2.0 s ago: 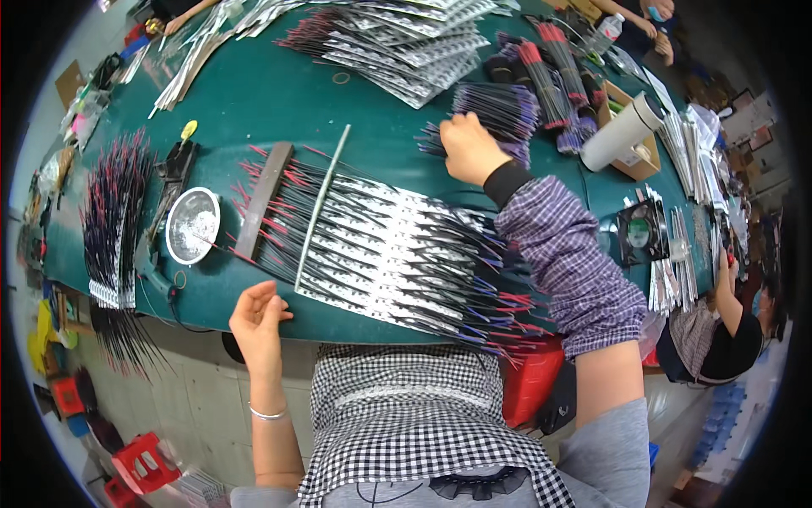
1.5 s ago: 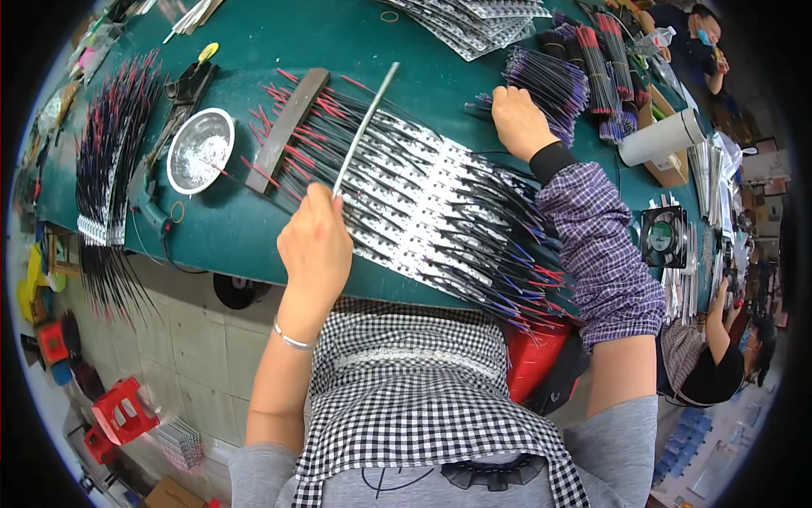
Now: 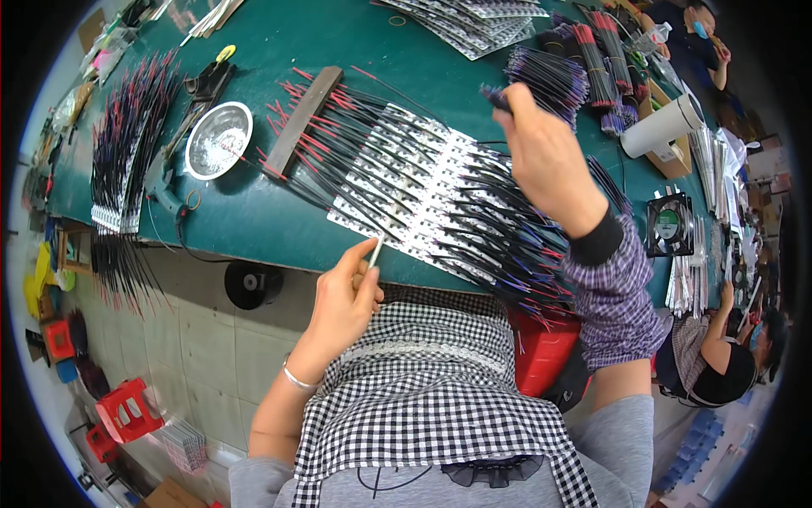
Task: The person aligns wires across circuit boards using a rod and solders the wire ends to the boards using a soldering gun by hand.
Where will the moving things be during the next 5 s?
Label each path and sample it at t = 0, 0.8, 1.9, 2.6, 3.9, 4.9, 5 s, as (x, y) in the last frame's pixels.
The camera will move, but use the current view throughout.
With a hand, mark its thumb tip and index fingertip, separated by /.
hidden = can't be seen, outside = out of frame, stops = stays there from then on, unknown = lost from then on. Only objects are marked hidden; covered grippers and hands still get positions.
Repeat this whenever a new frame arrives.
thin pale rod: (387, 222) (528, 230) (335, 140) (348, 141) stops
green soldering gun: (160, 182) (160, 182) (160, 182) (162, 181) (379, 144) (402, 134) (401, 135)
handful of purple-tipped black wires: (504, 104) hidden (519, 117) (502, 122) (477, 143) (469, 141) (469, 142)
left hand: (372, 270)/(375, 245) (444, 310)/(467, 265) (281, 246)/(288, 209) (168, 211)/(148, 204) (380, 217)/(369, 195) (397, 203)/(388, 189) (396, 204)/(388, 191)
right hand: (499, 117)/(511, 112) (388, 390)/(385, 369) (516, 122)/(518, 104) (484, 123)/(476, 125) (465, 149)/(470, 150) stops

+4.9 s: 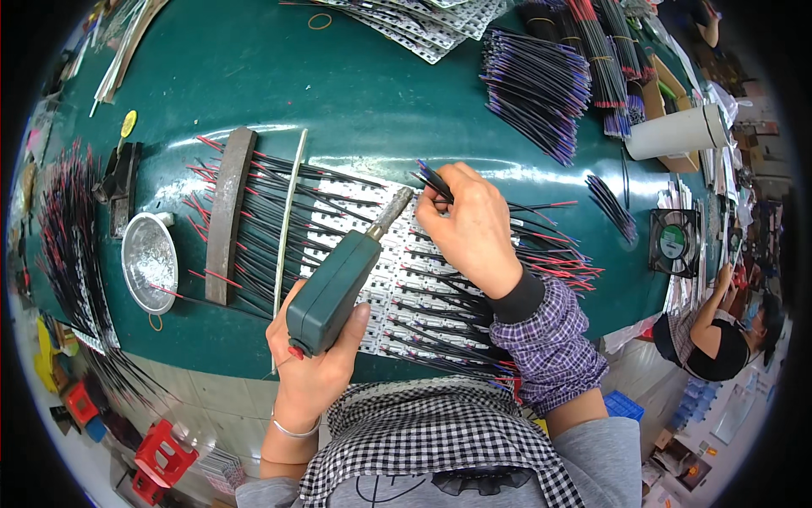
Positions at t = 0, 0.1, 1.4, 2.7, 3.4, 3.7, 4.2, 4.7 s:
green soldering gun: (343, 273) (343, 275) (98, 430) (339, 279) (343, 272) (350, 275) (338, 280) (342, 275)
left hand: (361, 310)/(347, 294) (361, 310)/(347, 296) (149, 430)/(133, 389) (362, 312)/(345, 296) (359, 302)/(348, 290) (360, 302)/(351, 294) (352, 308)/(343, 298) (355, 305)/(348, 293)

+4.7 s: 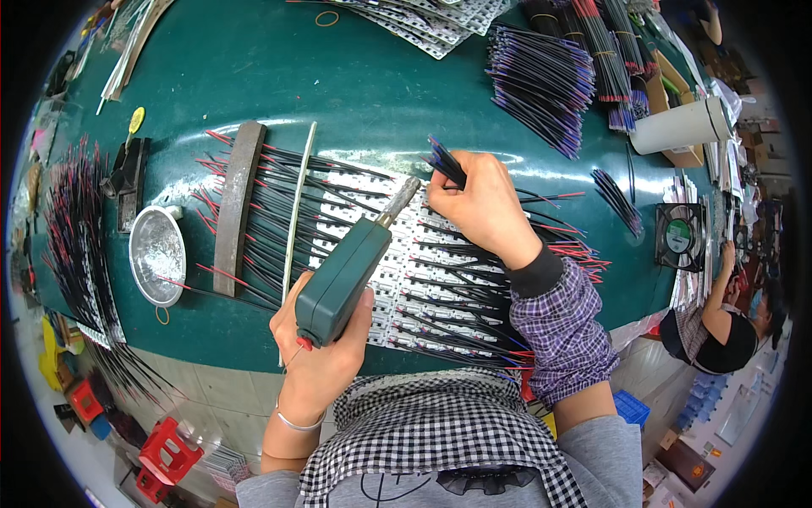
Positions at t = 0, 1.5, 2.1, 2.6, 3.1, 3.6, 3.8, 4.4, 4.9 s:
green soldering gun: (351, 262) (324, 273) (348, 264) (359, 260) (333, 271) (311, 277) (314, 278) (338, 280) (351, 278)
handful of purple-tipped black wires: (449, 166) (445, 170) (450, 168) (448, 168) (448, 168) (505, 168) (463, 199) (446, 198) (443, 196)
left hand: (363, 295)/(356, 283) (357, 310)/(342, 299) (369, 300)/(353, 286) (372, 294)/(361, 285) (360, 310)/(343, 290) (341, 310)/(318, 285) (341, 312)/(320, 286) (360, 314)/(344, 291) (367, 311)/(354, 298)
right hand: (437, 185)/(443, 185) (438, 187)/(443, 182) (440, 182)/(447, 178) (439, 184)/(444, 182) (440, 186)/(445, 182) (480, 172)/(481, 152) (444, 203)/(446, 188) (434, 209)/(442, 190) (433, 209)/(442, 190)

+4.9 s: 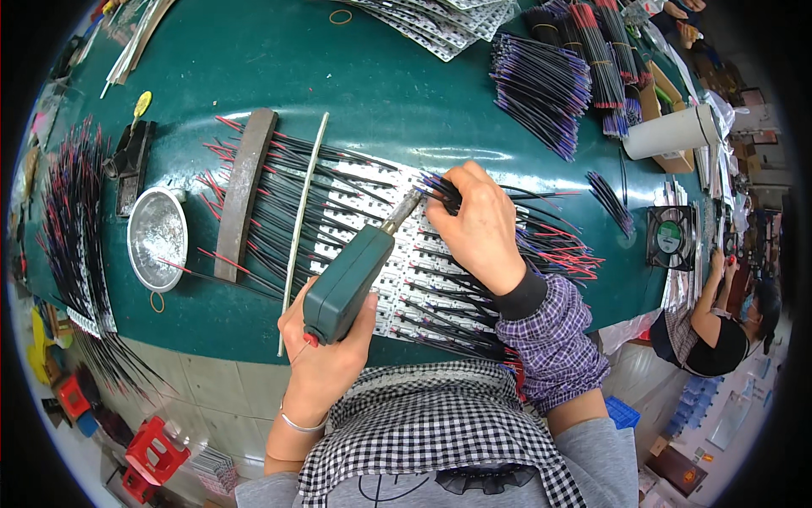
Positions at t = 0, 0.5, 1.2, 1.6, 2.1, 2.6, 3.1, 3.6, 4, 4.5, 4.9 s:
green soldering gun: (355, 267) (342, 274) (356, 270) (339, 279) (309, 290) (316, 289) (337, 288) (337, 289) (347, 287) (354, 285) (341, 288)
handful of purple-tipped black wires: (445, 192) (445, 188) (446, 173) (440, 170) (508, 179) (456, 204) (444, 198) (443, 206) (442, 190) stops
left hand: (370, 300)/(358, 287) (360, 306)/(349, 299) (367, 304)/(359, 299) (361, 316)/(352, 307) (335, 319)/(317, 297) (343, 322)/(324, 296) (360, 320)/(345, 311) (360, 319)/(345, 311) (362, 319)/(352, 309) (365, 317)/(357, 307) (358, 319)/(347, 310)
right hand: (436, 204)/(444, 186) (438, 199)/(446, 187) (437, 189)/(443, 188) (432, 183)/(442, 185) (478, 182)/(473, 169) (447, 212)/(445, 195) (435, 203)/(445, 196) (435, 214)/(443, 202) (435, 202)/(444, 197) stops

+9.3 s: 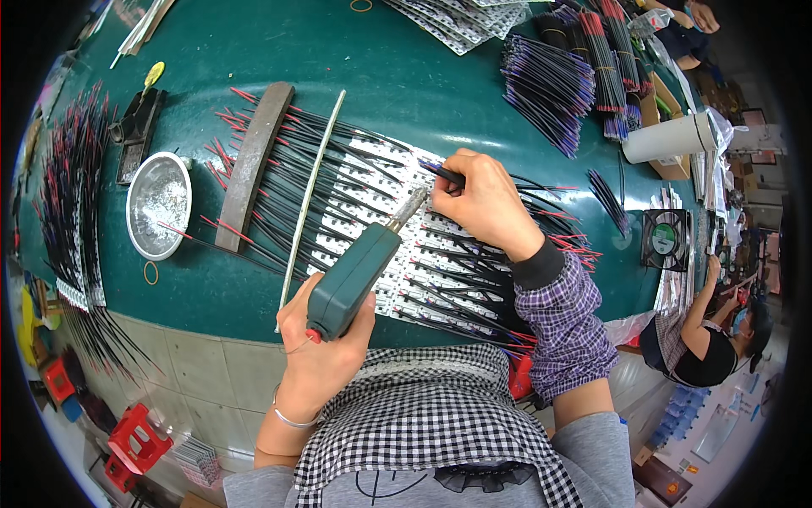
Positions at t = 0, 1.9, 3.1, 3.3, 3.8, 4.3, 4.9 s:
green soldering gun: (360, 264) (304, 283) (353, 284) (351, 283) (354, 283) (341, 289) (349, 288)
handful of purple-tipped black wires: (447, 174) (443, 243) (435, 244) stops
left hand: (367, 299)/(359, 293) (330, 317)/(311, 291) (360, 312)/(354, 305) (358, 309)/(352, 302) (359, 312)/(353, 308) (353, 318)/(349, 310) (354, 318)/(351, 310)
right hand: (438, 192)/(448, 189) (455, 237)/(433, 210) (442, 237)/(433, 215) (450, 236)/(432, 215) (443, 238)/(433, 216) (444, 237)/(433, 213) (451, 235)/(435, 218)

